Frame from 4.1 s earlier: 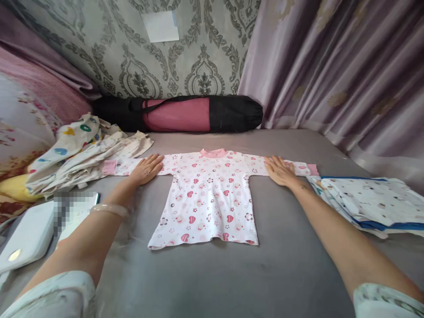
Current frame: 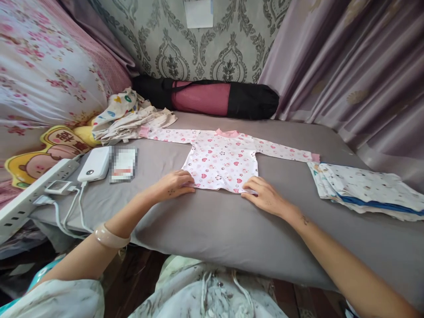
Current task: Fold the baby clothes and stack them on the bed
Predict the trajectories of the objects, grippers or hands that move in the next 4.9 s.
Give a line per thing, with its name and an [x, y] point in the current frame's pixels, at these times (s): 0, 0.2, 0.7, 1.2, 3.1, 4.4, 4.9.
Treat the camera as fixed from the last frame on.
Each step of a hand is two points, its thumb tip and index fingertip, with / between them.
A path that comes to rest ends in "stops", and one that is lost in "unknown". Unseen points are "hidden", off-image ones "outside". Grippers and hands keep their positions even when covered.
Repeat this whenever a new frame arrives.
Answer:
left hand: [195, 191]/[196, 186] [185, 187]/[193, 187] [177, 183]/[187, 186] [176, 182]/[188, 184] [184, 182]/[182, 185] [221, 143]/[221, 137] [218, 138]/[216, 132]
right hand: [243, 194]/[243, 192] [255, 194]/[245, 192] [269, 194]/[259, 200] [258, 195]/[247, 193] [256, 192]/[260, 201] [226, 146]/[230, 140] [229, 139]/[234, 134]

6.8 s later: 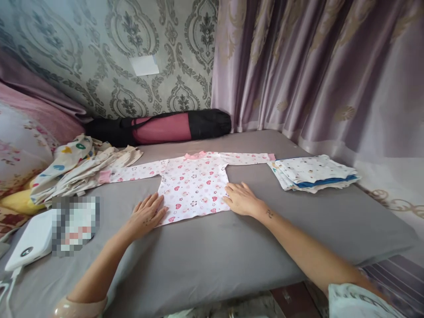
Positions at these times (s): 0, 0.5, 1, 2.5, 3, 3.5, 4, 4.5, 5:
pink and white heart-print baby shirt: [195, 185] [197, 185] [196, 187] [198, 184] [203, 178] [203, 175] [201, 182] stops
left hand: [164, 208]/[163, 198] [206, 179]/[208, 174] [219, 151]/[222, 151] [225, 157]/[225, 158] [232, 163]/[225, 153] [227, 165]/[223, 149] [189, 155]/[191, 159] [196, 165]/[191, 152] [184, 157]/[185, 150]
right hand: [224, 196]/[224, 193] [229, 165]/[225, 165] [258, 150]/[263, 147] [266, 134]/[269, 135] [254, 125]/[258, 126] [227, 129]/[231, 128] [204, 153]/[206, 147] [207, 152]/[207, 149] [227, 144]/[227, 143]

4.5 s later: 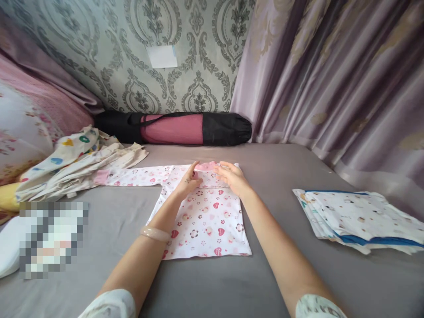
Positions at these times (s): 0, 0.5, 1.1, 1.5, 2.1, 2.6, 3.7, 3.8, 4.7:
left hand: [203, 180]/[199, 162] [190, 169]/[192, 160] [181, 171]/[184, 164] [179, 171]/[183, 164] [197, 174]/[198, 165] [196, 177]/[196, 167] [190, 172]/[183, 165] [190, 173]/[183, 166] [153, 165]/[147, 161]
right hand: [218, 168]/[219, 163] [244, 160]/[245, 158] [226, 176]/[226, 167] [225, 177]/[227, 169] [199, 176]/[199, 166] [200, 177]/[198, 168] [219, 171]/[226, 164] [220, 172]/[228, 164] [210, 168]/[217, 160]

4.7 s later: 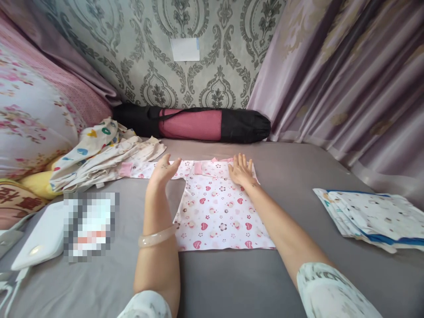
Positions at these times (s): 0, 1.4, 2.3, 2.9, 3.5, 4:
left hand: [180, 160]/[171, 156] [144, 168]/[140, 168] [137, 163]/[136, 160] [145, 132]/[147, 130] [215, 146]/[212, 140] unknown
right hand: [230, 165]/[236, 158] [192, 170]/[197, 162] [186, 167]/[191, 159] [179, 178]/[188, 162] [238, 161]/[231, 161] [250, 158]/[232, 168]

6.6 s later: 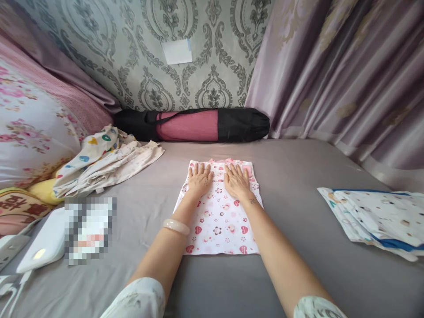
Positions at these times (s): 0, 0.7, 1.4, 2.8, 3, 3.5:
left hand: [212, 173]/[209, 165] [205, 170]/[199, 164] [205, 173]/[196, 166] [197, 165]/[198, 163] [199, 167]/[198, 163] [206, 173]/[201, 166]
right hand: [226, 174]/[226, 166] [237, 172]/[241, 165] [234, 167]/[240, 161] [198, 178]/[199, 164] [206, 170]/[208, 160] [230, 171]/[232, 163]

